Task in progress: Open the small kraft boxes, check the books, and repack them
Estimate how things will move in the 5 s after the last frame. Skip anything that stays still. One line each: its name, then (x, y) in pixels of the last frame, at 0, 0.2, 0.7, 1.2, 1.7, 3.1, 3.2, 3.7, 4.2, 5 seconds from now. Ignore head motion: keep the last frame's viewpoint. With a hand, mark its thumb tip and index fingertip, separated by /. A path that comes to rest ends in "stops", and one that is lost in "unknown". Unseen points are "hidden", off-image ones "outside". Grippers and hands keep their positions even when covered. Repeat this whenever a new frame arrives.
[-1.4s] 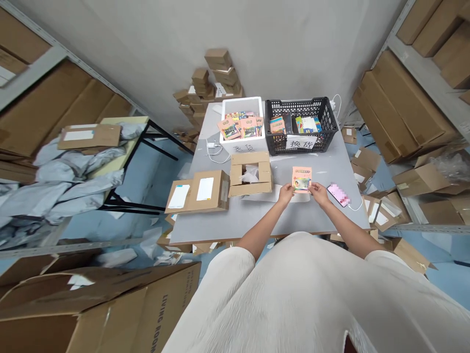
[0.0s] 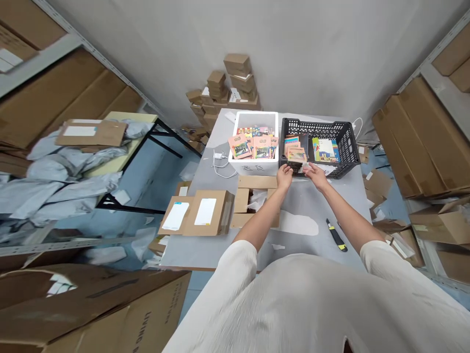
open kraft box with packing inside: (255, 201) (255, 201) (255, 201) (260, 201) (269, 204) (273, 210) (263, 210) (166, 242) (94, 267) hidden
left hand: (294, 168)/(290, 164) (293, 173)/(290, 168) (282, 184)/(283, 180) (245, 211)/(246, 203) (247, 223)/(251, 212) (249, 238)/(247, 229) (236, 243)/(233, 233) (115, 290)/(115, 274) (61, 319)/(41, 313) (160, 257)/(161, 244)
right hand: (303, 169)/(305, 162) (300, 175)/(301, 169) (293, 187)/(294, 184) (284, 213)/(283, 206) (292, 225)/(288, 210) (300, 227)/(297, 214) (290, 227)/(288, 213) (193, 243)/(192, 228) (113, 270)/(121, 245) (198, 240)/(203, 233)

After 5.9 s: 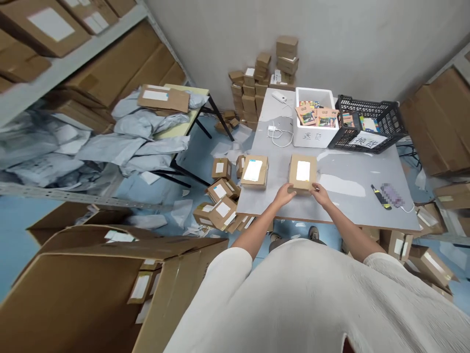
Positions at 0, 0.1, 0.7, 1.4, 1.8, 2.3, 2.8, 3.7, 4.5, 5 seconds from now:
taped kraft box with white label: (303, 174) (310, 175) (343, 178) (352, 184) (351, 184) (348, 181) (348, 181) (352, 188) stops
left hand: (295, 193)/(295, 185) (302, 194)/(303, 186) (338, 196)/(337, 189) (339, 196)/(341, 194) (344, 198)/(346, 196) (345, 198)/(346, 194) (345, 192)/(341, 185) (347, 183)/(337, 171) (343, 181)/(336, 171) (345, 177)/(336, 169)
right hand: (309, 190)/(310, 184) (317, 191)/(318, 184) (354, 193)/(355, 185) (362, 200)/(362, 193) (362, 190)/(361, 183) (360, 177)/(357, 170) (365, 184)/(366, 178) (371, 186)/(373, 180) (372, 187)/(371, 183) (374, 185)/(375, 176)

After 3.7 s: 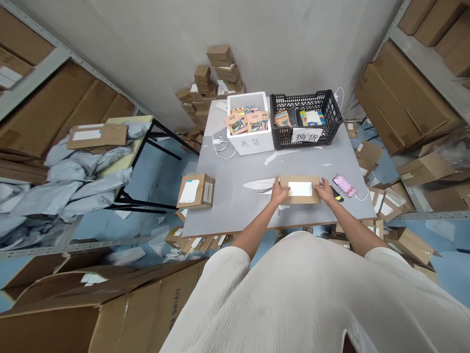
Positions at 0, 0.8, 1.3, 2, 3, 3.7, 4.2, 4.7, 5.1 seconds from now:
taped kraft box with white label: (300, 189) (300, 187) (301, 185) (297, 187) (300, 183) (300, 185) (285, 183) (272, 186) (288, 184)
left hand: (288, 188)/(278, 176) (285, 186)/(279, 176) (285, 181)/(278, 174) (284, 190)/(277, 184) (284, 180)/(278, 180) (286, 187)/(279, 184) (290, 184)/(285, 175) (261, 191)/(260, 184) (277, 190)/(277, 183)
right hand: (314, 185)/(320, 177) (317, 185)/(317, 180) (316, 184)/(320, 173) (315, 187)/(318, 184) (317, 179)/(321, 178) (317, 184)/(317, 185) (299, 181)/(299, 178) (281, 187)/(284, 177) (296, 186)/(300, 176)

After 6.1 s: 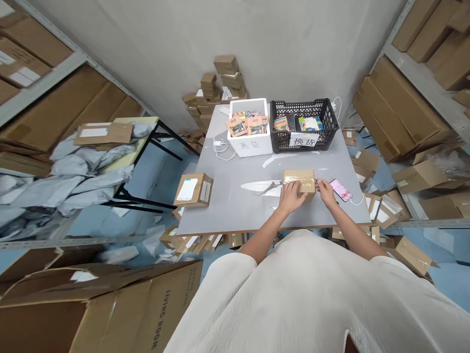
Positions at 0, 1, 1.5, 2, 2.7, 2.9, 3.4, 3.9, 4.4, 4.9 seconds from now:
taped kraft box with white label: (299, 182) (284, 187) (291, 188) (291, 187) (291, 187) (291, 187) (291, 188) (290, 188) stops
black and yellow utility knife: (329, 197) (329, 197) (329, 197) (326, 191) (325, 193) (326, 193) (329, 192) (295, 179) (286, 185) (285, 185)
left hand: (305, 193)/(302, 182) (265, 196)/(265, 186) (280, 199)/(285, 192) (288, 204)/(290, 193) (289, 204)/(290, 192) (288, 204)/(290, 192) (284, 203)/(289, 196) (278, 202)/(283, 195) stops
right hand: (317, 180)/(315, 180) (297, 193)/(304, 185) (314, 194)/(315, 193) (327, 201)/(327, 196) (330, 199)/(327, 194) (327, 201)/(327, 197) (328, 194)/(330, 192) (297, 182)/(296, 180) (288, 187)/(286, 185) (288, 187)/(286, 185)

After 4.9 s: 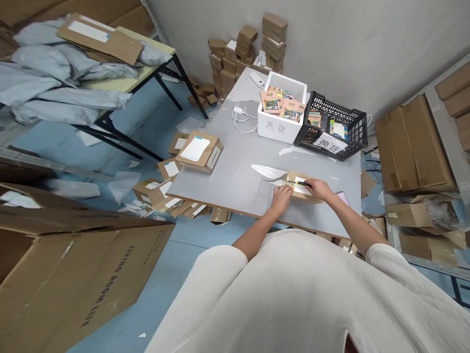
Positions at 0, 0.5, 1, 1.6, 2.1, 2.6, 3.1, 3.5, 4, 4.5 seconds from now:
black and yellow utility knife: (303, 183) (303, 182) (304, 183) (317, 187) (338, 194) (339, 199) (336, 198) (328, 197) (330, 203) (331, 207)
left hand: (287, 196)/(296, 192) (287, 194)/(295, 191) (286, 194)/(295, 191) (287, 194)/(294, 191) (286, 194)/(293, 191) (310, 201)/(313, 190) (306, 202)/(310, 192) stops
right hand: (305, 187)/(302, 184) (306, 185)/(303, 184) (308, 185)/(305, 185) (321, 189)/(318, 190) (343, 197)/(339, 197) (342, 204)/(339, 202) (337, 201)/(334, 200) (331, 199)/(328, 199) (329, 204)/(330, 209) (332, 207)/(331, 211)

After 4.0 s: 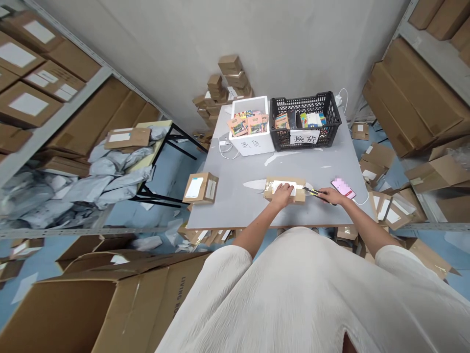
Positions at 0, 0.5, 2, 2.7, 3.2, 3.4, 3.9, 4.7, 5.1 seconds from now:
black and yellow utility knife: (316, 194) (319, 197) (315, 195) (320, 188) (305, 179) (293, 179) (307, 185) (318, 184) (313, 195)
left hand: (292, 202)/(295, 191) (292, 202)/(295, 190) (292, 190)/(296, 178) (292, 188)/(294, 179) (289, 198)/(288, 188) (283, 200)/(284, 194) (287, 191)/(289, 186) (295, 199)/(302, 180) (297, 200)/(302, 186)
right hand: (315, 195)/(320, 200) (318, 197)/(322, 201) (317, 198)/(314, 192) (320, 192)/(318, 185) (306, 184)/(306, 179) (295, 183)/(294, 180) (306, 189)/(306, 187) (315, 184)/(317, 184) (308, 189)/(310, 192)

